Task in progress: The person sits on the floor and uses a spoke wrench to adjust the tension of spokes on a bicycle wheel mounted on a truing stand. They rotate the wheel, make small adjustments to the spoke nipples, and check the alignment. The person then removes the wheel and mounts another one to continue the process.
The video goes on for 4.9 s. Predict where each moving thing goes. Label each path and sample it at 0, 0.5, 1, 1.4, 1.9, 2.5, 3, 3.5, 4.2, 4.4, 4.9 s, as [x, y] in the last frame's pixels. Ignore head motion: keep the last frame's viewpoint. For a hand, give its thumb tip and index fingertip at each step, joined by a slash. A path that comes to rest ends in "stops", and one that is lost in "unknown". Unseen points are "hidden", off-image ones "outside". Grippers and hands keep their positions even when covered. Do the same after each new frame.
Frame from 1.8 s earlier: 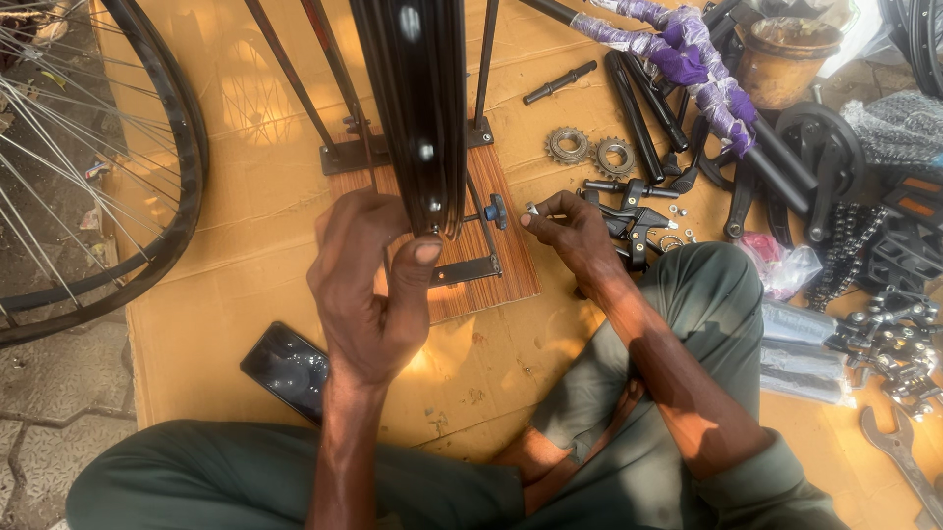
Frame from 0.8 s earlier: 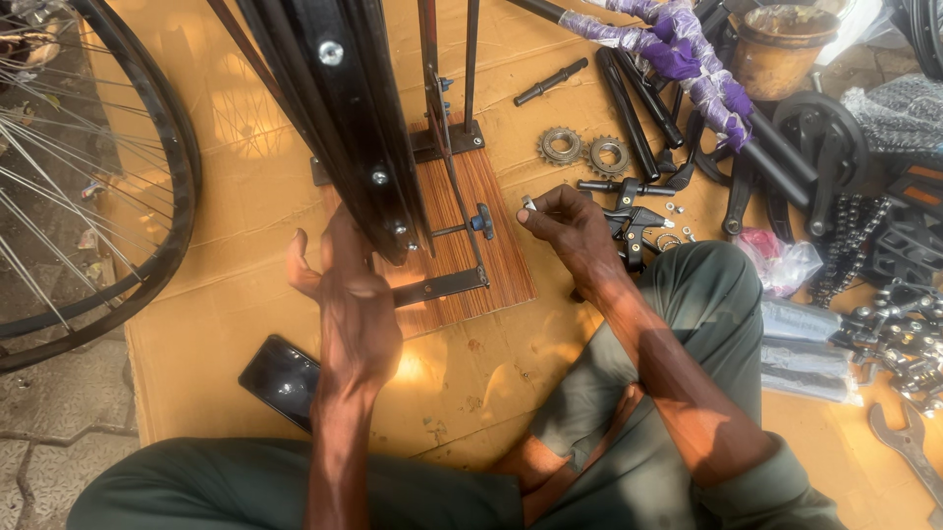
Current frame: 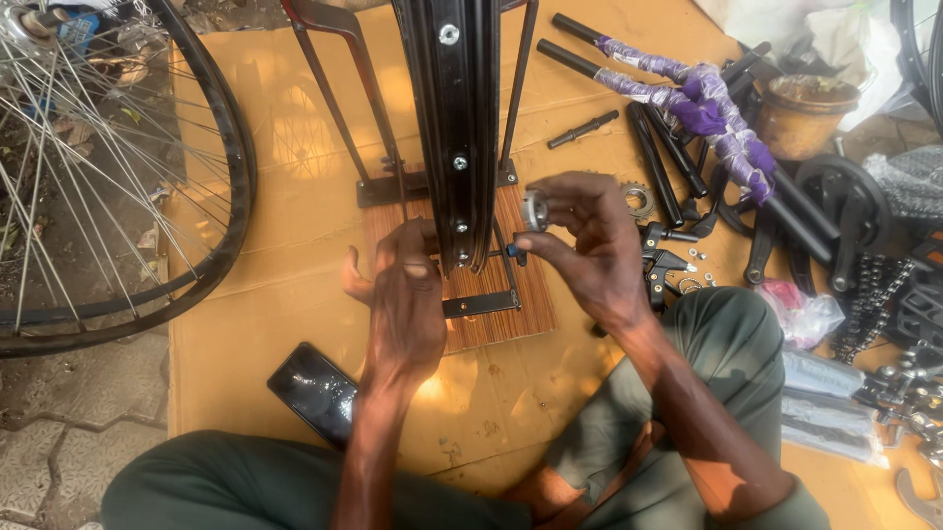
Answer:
round metal spoke wrench: [533, 211] hidden hidden hidden outside outside outside outside [580, 3] [595, 142] [559, 243]
bicycle wheel with black hub and spokes: [454, 118] [475, 91] [467, 19] [473, 13] [471, 11] [486, 23] [485, 25] [487, 43] [485, 91] [477, 110] outside
left hand: [414, 253]/[439, 231] [411, 281]/[456, 243] [481, 255]/[471, 226] [489, 200]/[432, 148] [487, 199]/[434, 158] [490, 189]/[423, 114] [480, 189]/[433, 108] [480, 178]/[436, 91] [478, 255]/[458, 176] [419, 282]/[443, 239] [387, 259]/[403, 211]
right hand: [524, 242]/[547, 195] [496, 223]/[499, 155] [482, 132]/[483, 58] outside [446, 14]/outside outside outside outside [579, 34]/[597, 46] [583, 149]/[603, 161] [548, 252]/[562, 257]

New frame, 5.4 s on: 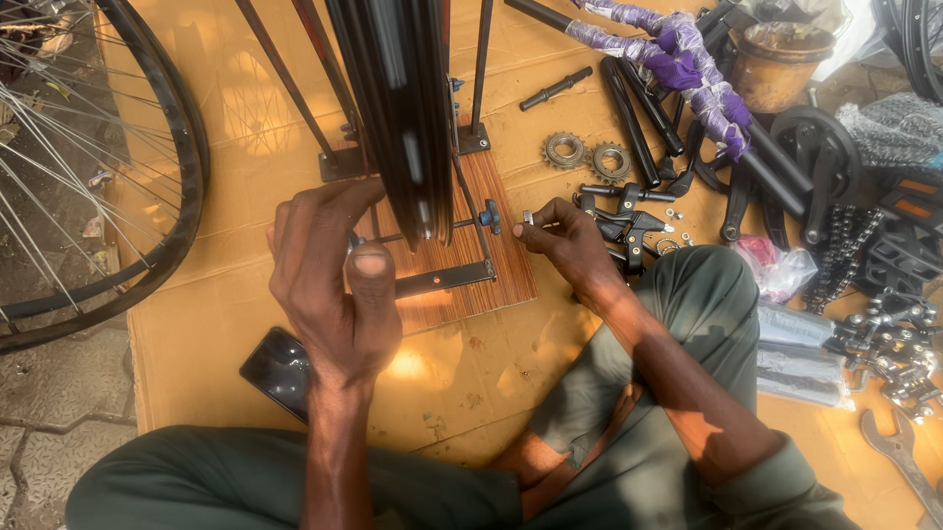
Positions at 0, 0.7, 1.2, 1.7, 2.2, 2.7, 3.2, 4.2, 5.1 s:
round metal spoke wrench: [528, 219] [520, 227] [498, 286] [481, 318] stops
bicycle wheel with black hub and spokes: [398, 103] [398, 103] [398, 103] [398, 103] [398, 103] [398, 103] [398, 103] outside outside
left hand: [369, 243]/[376, 189] [399, 253]/[389, 199] [368, 247]/[383, 199] [174, 39]/outside outside outside outside outside outside
right hand: [518, 230]/[531, 232] [511, 239]/[524, 242] [504, 307]/[503, 281] outside outside outside outside outside outside

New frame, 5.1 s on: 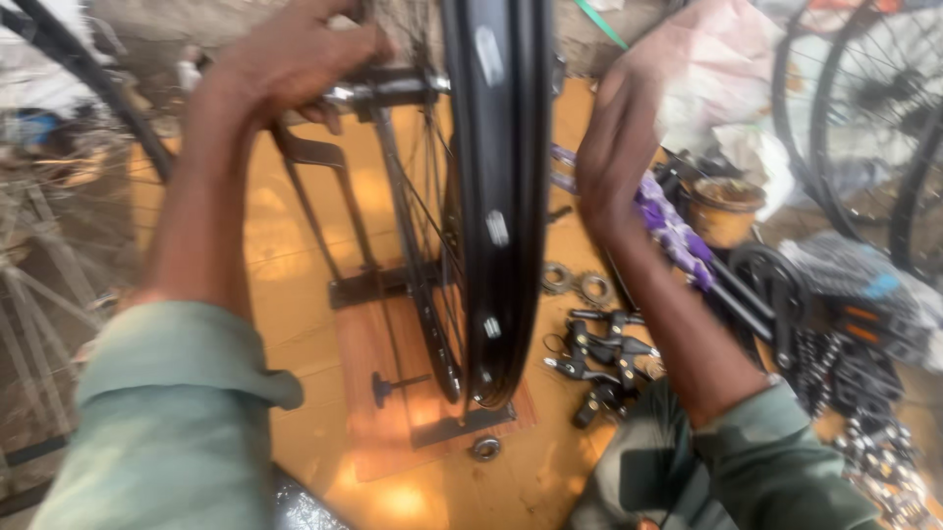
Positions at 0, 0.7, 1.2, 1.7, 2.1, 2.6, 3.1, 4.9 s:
bicycle wheel with black hub and spokes: [464, 132] [463, 116] [465, 118] [465, 110] [462, 112] [454, 126] [418, 153] hidden
left hand: [384, 42]/[373, 24] [390, 129]/[383, 15] [386, 92]/[367, 18] [370, 127]/[377, 39] [398, 86]/[369, 23] [395, 76]/[371, 24] [422, 90]/outside [403, 47]/[347, 60]
right hand: [603, 84]/[598, 64] [552, 20]/outside [538, 101]/[565, 30] [528, 166]/[568, 116] [500, 159]/[536, 76] [517, 87]/[584, 7] [640, 177]/[577, 114] unknown

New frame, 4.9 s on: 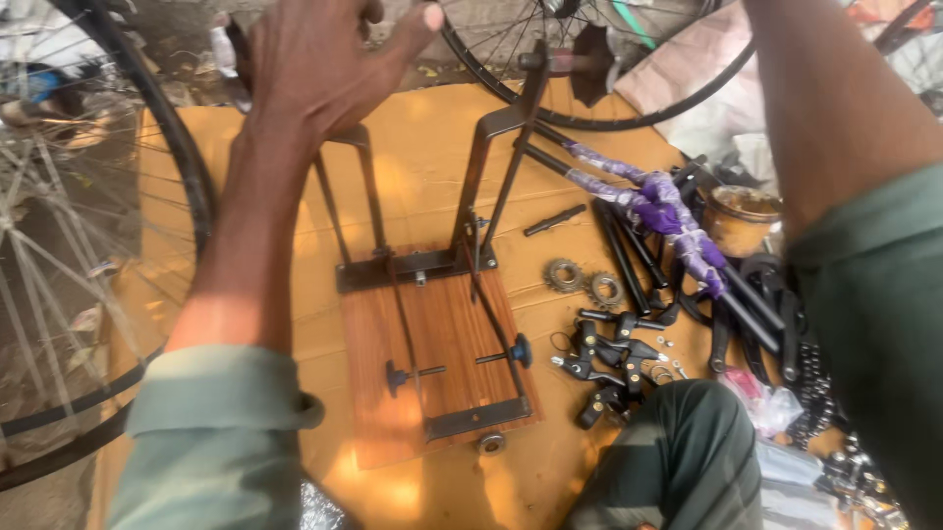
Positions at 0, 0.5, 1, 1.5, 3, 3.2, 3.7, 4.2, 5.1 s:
bicycle wheel with black hub and spokes: hidden hidden [720, 24] [726, 4] [701, 10] stops
bicycle wheel with silver hub and sprocket: [44, 206] [44, 206] hidden hidden outside outside [175, 104] [300, 14] [439, 16]
left hand: [435, 29]/[373, 38] [405, 42]/[345, 65] [382, 52]/[333, 58] [400, 53]/[337, 74] outside unknown

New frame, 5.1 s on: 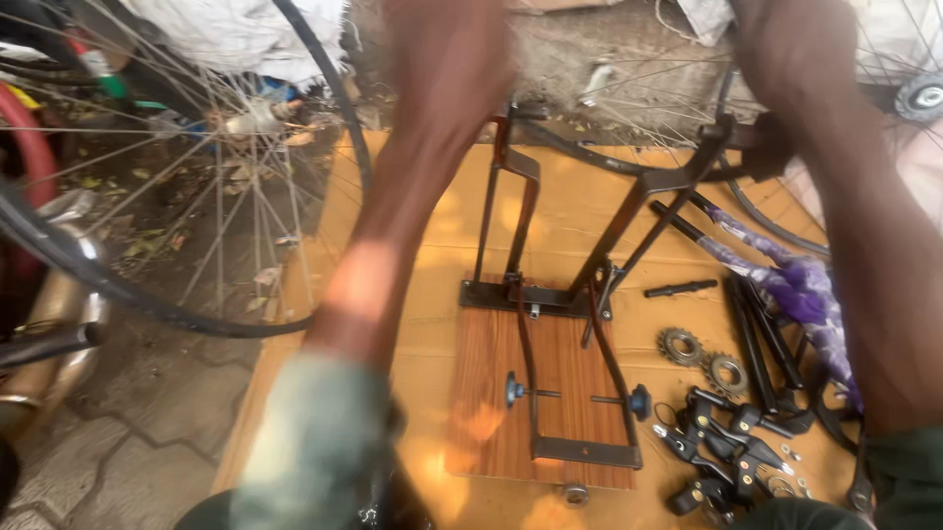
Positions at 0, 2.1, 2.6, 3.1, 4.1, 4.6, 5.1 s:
bicycle wheel with silver hub and sprocket: [611, 81] [413, 207] [468, 202] [429, 214] [367, 198] [468, 233] [381, 225]
left hand: [451, 11]/outside [346, 424]/[350, 386] [422, 437]/[396, 342] [268, 392]/[255, 352] [252, 348]/[229, 352] [452, 445]/[439, 432] [265, 413]/[243, 429]

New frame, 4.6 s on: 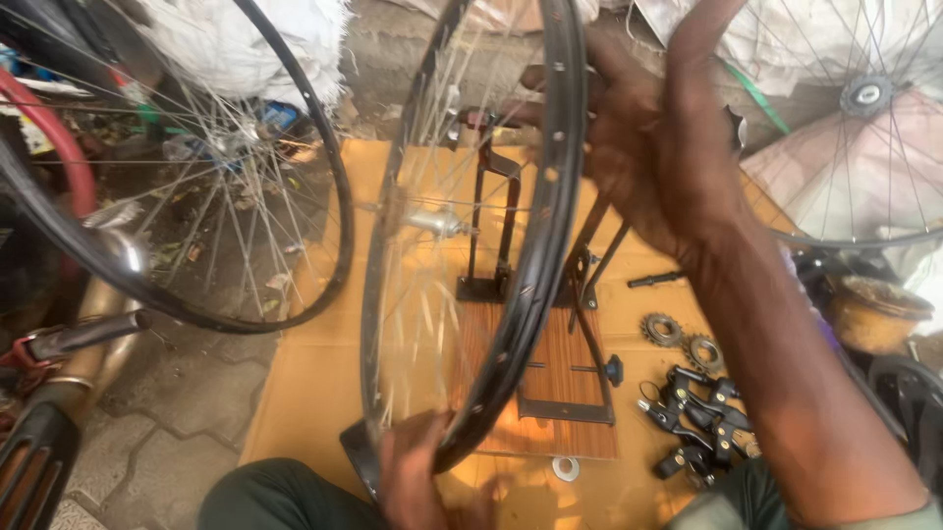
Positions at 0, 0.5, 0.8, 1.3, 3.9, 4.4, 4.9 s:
bicycle wheel with silver hub and sprocket: [457, 224] [381, 218] [392, 235] [305, 193] [528, 123] [579, 132] [576, 143]
left hand: [452, 420]/[440, 407] [286, 385]/[267, 401] [340, 422]/[325, 416] [243, 266]/[232, 301] [549, 38]/[531, 21] [601, 237]/[575, 135] [608, 275]/[591, 175]
right hand: [622, 65]/[585, 63] outside [480, 110]/[469, 72] [487, 140]/[500, 121] [661, 385]/[665, 372] [706, 240]/[732, 205] [581, 146]/[589, 70]

